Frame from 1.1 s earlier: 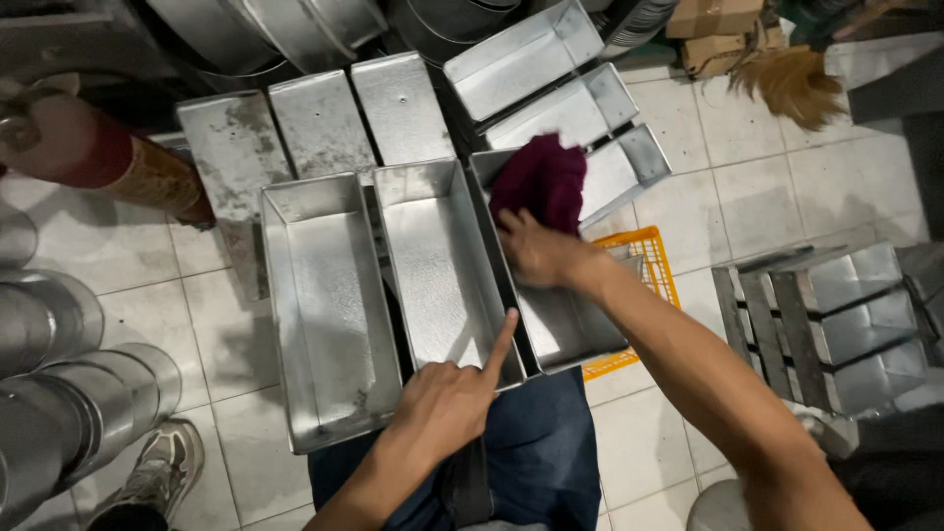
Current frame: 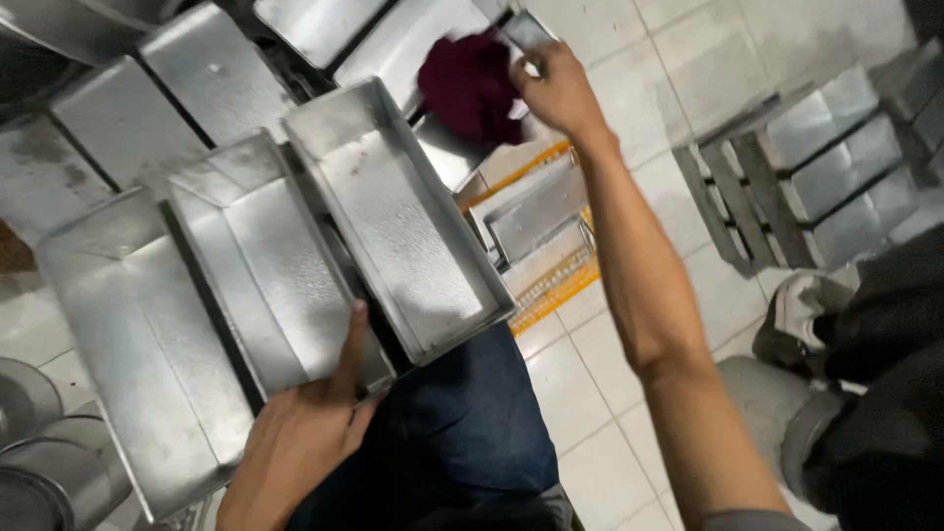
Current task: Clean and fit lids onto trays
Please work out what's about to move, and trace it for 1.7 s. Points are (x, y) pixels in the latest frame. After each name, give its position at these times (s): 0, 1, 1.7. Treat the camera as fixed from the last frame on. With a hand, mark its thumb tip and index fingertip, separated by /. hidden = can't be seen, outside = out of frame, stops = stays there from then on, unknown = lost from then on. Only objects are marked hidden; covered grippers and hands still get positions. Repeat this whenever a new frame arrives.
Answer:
flat metal tray lid: (534, 209) (535, 211) (571, 218)
left hand: (381, 403)/(356, 308) (374, 417)/(373, 321) (426, 411)/(378, 309)
right hand: (526, 74)/(519, 70) (493, 233)/(493, 241) (569, 244)/(565, 232)

